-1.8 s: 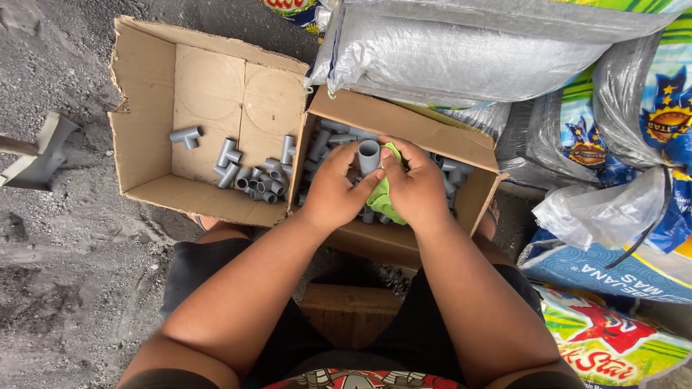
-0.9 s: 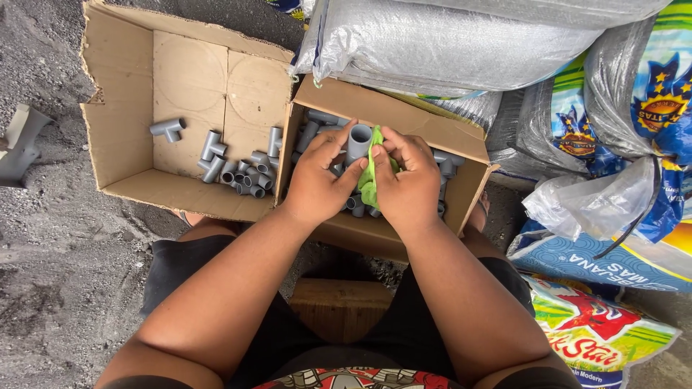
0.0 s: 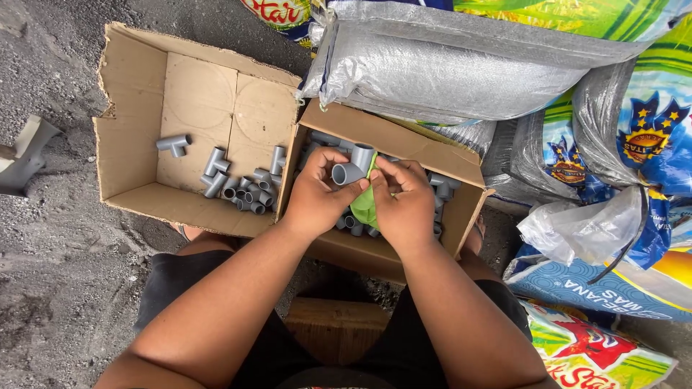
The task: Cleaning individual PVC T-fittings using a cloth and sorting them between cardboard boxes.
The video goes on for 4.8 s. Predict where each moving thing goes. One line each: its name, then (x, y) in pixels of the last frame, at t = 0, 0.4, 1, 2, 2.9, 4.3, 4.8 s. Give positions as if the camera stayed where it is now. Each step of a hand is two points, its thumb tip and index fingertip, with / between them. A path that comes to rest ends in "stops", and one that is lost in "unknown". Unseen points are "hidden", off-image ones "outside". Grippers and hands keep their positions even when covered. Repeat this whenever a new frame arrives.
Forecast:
gray PVC T-fitting: (355, 166) (352, 161) (364, 171) (371, 170) (386, 170) (387, 174) (382, 177)
lime green cloth: (365, 201) (364, 195) (363, 195) (362, 200) (389, 203) (390, 203) (387, 190)
left hand: (363, 181)/(342, 162) (358, 176)/(335, 169) (359, 176)/(354, 164) (370, 185)/(363, 169) (378, 180)/(371, 168) (379, 189)/(370, 176) (378, 190)/(373, 183)
right hand: (377, 172)/(379, 160) (373, 180)/(375, 155) (374, 191)/(372, 162) (376, 195)/(360, 168) (412, 188)/(407, 169) (403, 186)/(396, 168) (374, 212)/(387, 159)

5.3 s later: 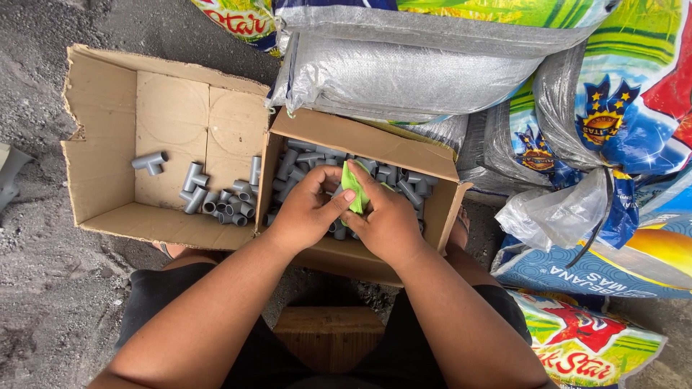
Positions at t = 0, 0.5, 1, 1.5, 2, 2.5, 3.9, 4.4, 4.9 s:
gray PVC T-fitting: (348, 180) (330, 179) (328, 180) (324, 179) (322, 176) (322, 178) (329, 189) (338, 185) (333, 182)
lime green cloth: (353, 189) (343, 189) (363, 195) (361, 196) (349, 192) (352, 195) (350, 188) (365, 199) (370, 202)
left hand: (350, 191)/(347, 175) (317, 183)/(318, 164) (315, 192)/(320, 156) (322, 191)/(313, 155) (309, 188)/(309, 161) (298, 170)/(318, 161) (332, 206)/(327, 180) (328, 201)/(319, 183) (318, 196)/(314, 187)
right hand: (347, 213)/(352, 163) (341, 210)/(336, 161) (334, 212)/(344, 164) (325, 220)/(342, 165) (333, 199)/(320, 175) (321, 209)/(310, 187) (354, 210)/(336, 169) (346, 227)/(331, 167) (333, 232)/(316, 171)

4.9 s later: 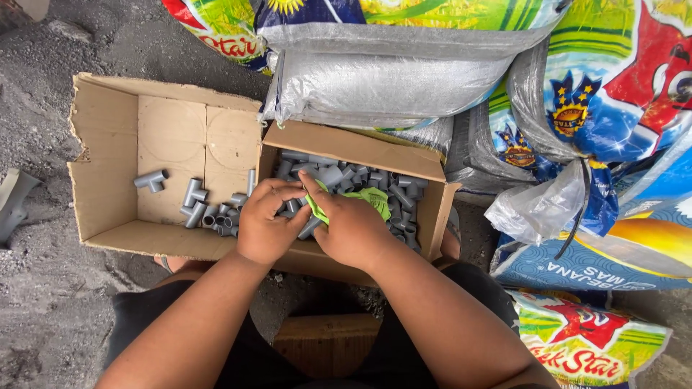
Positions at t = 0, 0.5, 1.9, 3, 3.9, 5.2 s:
gray PVC T-fitting: (322, 185) (330, 187) (324, 202) (310, 194) (316, 209) (319, 210)
left hand: (308, 200)/(304, 191) (327, 203)/(331, 200) (336, 199)/(330, 193) (312, 176)/(307, 186) (305, 185)/(317, 193) (315, 180)/(315, 200)
right hand: (323, 231)/(305, 175) (356, 219)/(349, 160) (338, 220)/(337, 179) (311, 227)/(321, 208) (315, 215)/(305, 208) (313, 223)/(307, 211)

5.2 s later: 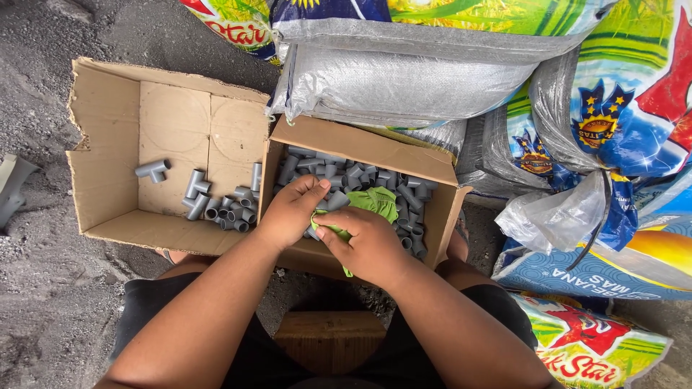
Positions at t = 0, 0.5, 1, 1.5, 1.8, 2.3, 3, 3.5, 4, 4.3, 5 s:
gray PVC T-fitting: (327, 212) (328, 213) (329, 210) (326, 205) (324, 196) (325, 200) (326, 192) (333, 195) (331, 201) (332, 197) (328, 201)
lime green cloth: (365, 207) (365, 206) (359, 210) (348, 212) (358, 205) (354, 207) (351, 206) (349, 209) (349, 212) (361, 205) (361, 212)
left hand: (324, 181)/(323, 202) (323, 181)/(320, 202) (326, 177)/(326, 198) (312, 169)/(328, 186) (321, 172)/(335, 192) (320, 175)/(337, 197) (322, 169)/(334, 210) (338, 202)/(341, 189) (342, 211)/(343, 182) (330, 213)/(332, 174) (333, 210)/(330, 194)
right hand: (322, 228)/(315, 216) (328, 224)/(319, 215) (334, 213)/(327, 202) (351, 198)/(336, 179) (332, 215)/(313, 198) (340, 203)/(328, 182) (340, 198)/(334, 178) (337, 200)/(327, 190) (347, 197)/(337, 187) (328, 210)/(319, 204) (345, 208)/(335, 198)

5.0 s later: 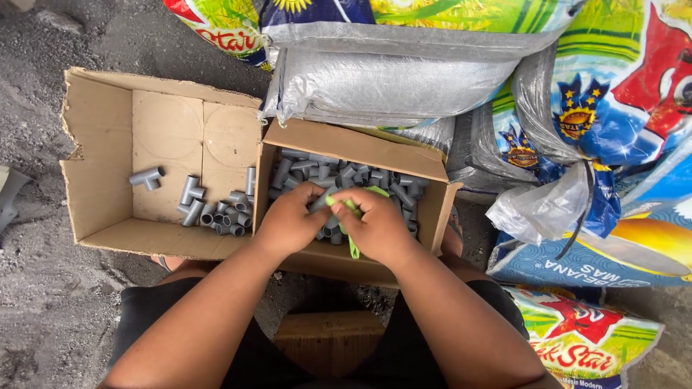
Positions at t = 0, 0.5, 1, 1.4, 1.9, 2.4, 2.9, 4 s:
gray PVC T-fitting: (323, 201) (340, 198) (335, 187) (325, 185) (313, 185) (306, 190) (319, 201) (292, 202)
lime green cloth: (356, 210) (362, 208) (367, 203) (366, 203) (359, 212) (354, 208) (349, 220) (333, 227)
left hand: (329, 210)/(325, 195) (349, 206)/(348, 189) (342, 200)/(335, 190) (331, 195)/(319, 187) (325, 198)/(303, 188) (314, 200)/(289, 192) (294, 186)/(305, 217) (285, 204)/(301, 237)
right hand: (340, 206)/(330, 198) (354, 207)/(356, 187) (335, 215)/(353, 173) (329, 220)/(344, 178) (317, 239)/(334, 192) (320, 229)/(334, 183) (308, 249)/(306, 207) (297, 252)/(303, 204)

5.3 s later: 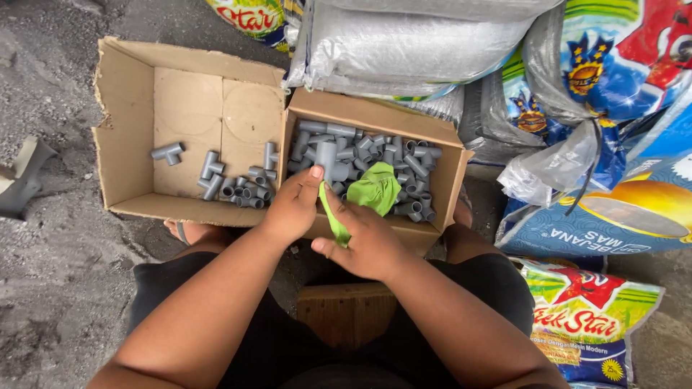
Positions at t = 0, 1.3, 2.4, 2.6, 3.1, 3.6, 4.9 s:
gray PVC T-fitting: (327, 163) (282, 176) (293, 188) (291, 186) (291, 186) (252, 178) (254, 176)
lime green cloth: (363, 194) (331, 192) (336, 195) (327, 198) (334, 196) (379, 170) (404, 180)
left hand: (313, 165)/(321, 200) (269, 178)/(281, 211) (271, 184)/(286, 212) (270, 184)/(285, 212) (270, 183)/(280, 213) (251, 185)/(244, 185) (342, 203)/(336, 201)
right hand: (310, 247)/(323, 186) (286, 189)/(290, 177) (298, 189)/(295, 184) (280, 205)/(278, 188) (302, 189)/(292, 177) (437, 122)/(442, 108) (407, 163)/(403, 160)

